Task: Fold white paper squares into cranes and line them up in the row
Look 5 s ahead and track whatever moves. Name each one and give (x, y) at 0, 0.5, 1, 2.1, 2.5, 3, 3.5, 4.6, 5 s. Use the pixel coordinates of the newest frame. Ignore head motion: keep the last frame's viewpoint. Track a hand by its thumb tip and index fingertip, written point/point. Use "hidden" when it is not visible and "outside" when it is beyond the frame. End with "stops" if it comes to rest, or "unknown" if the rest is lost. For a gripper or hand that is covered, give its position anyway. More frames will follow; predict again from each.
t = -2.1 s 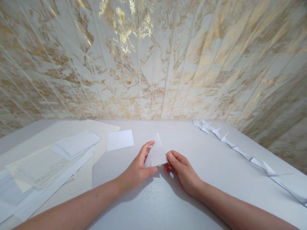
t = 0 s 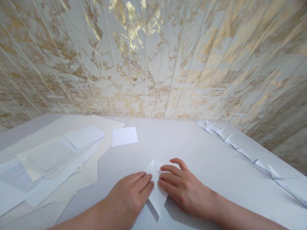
creased white paper square: (156, 188) (154, 174) (154, 173) (157, 168) (157, 168) (157, 168) (158, 167) (154, 168) (154, 163)
left hand: (147, 190)/(156, 186) (144, 175)/(142, 184) (143, 173)/(142, 177) (161, 221)/(161, 178) (160, 218)/(161, 177) (160, 219)/(160, 177) (162, 215)/(160, 175) (161, 214)/(167, 182) (156, 214)/(165, 182)
right hand: (164, 187)/(158, 188) (164, 172)/(168, 183) (163, 168)/(165, 175) (162, 167)/(166, 173) (162, 167)/(165, 172) (162, 166)/(165, 172) (163, 169)/(165, 169) (154, 221)/(153, 170) (150, 229)/(151, 171)

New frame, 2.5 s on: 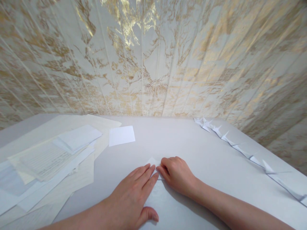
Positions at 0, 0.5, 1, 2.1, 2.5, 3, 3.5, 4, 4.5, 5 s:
creased white paper square: (154, 167) (154, 167) (156, 166) (152, 167) (152, 162) (148, 169) (150, 172) (152, 169) (154, 166) (149, 157)
left hand: (158, 216)/(159, 176) (157, 217)/(158, 175) (159, 213)/(158, 174) (159, 213)/(165, 181) (153, 213)/(163, 180) (141, 215)/(148, 182) (137, 194)/(135, 186) (138, 178)/(139, 183) (140, 181)/(149, 163) (138, 165)/(144, 163)
right hand: (160, 166)/(163, 171) (160, 165)/(163, 170) (161, 167)/(162, 168) (151, 220)/(150, 169) (148, 228)/(148, 170) outside/(148, 174) (158, 188)/(158, 170) (169, 175)/(160, 166) (175, 170)/(166, 173) (169, 164)/(165, 166)

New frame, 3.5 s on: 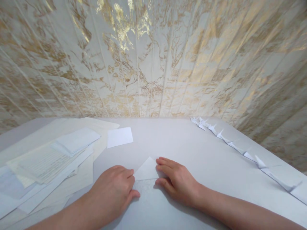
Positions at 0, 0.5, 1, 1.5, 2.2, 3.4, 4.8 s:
creased white paper square: (148, 171) (150, 168) (152, 165) (147, 156) (146, 162) (149, 163) (154, 149)
left hand: (136, 193)/(134, 185) (137, 177)/(138, 181) (138, 179)/(147, 162) (136, 164)/(142, 162) (143, 164)/(135, 149) (135, 161)/(140, 160) (152, 147)/(148, 136)
right hand: (156, 185)/(155, 169) (166, 173)/(157, 164) (172, 168)/(163, 171) (165, 162)/(161, 165) (158, 171)/(156, 162) (160, 161)/(159, 160) (159, 149)/(156, 152)

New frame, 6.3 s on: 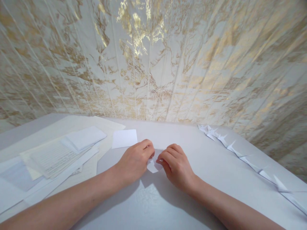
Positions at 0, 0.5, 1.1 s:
creased white paper square: (155, 162) (157, 163) (164, 152)
left hand: (148, 153)/(152, 159) (152, 156)/(161, 140) (159, 154)/(158, 150)
right hand: (159, 158)/(158, 162) (157, 159)/(157, 161) (168, 146)/(168, 145)

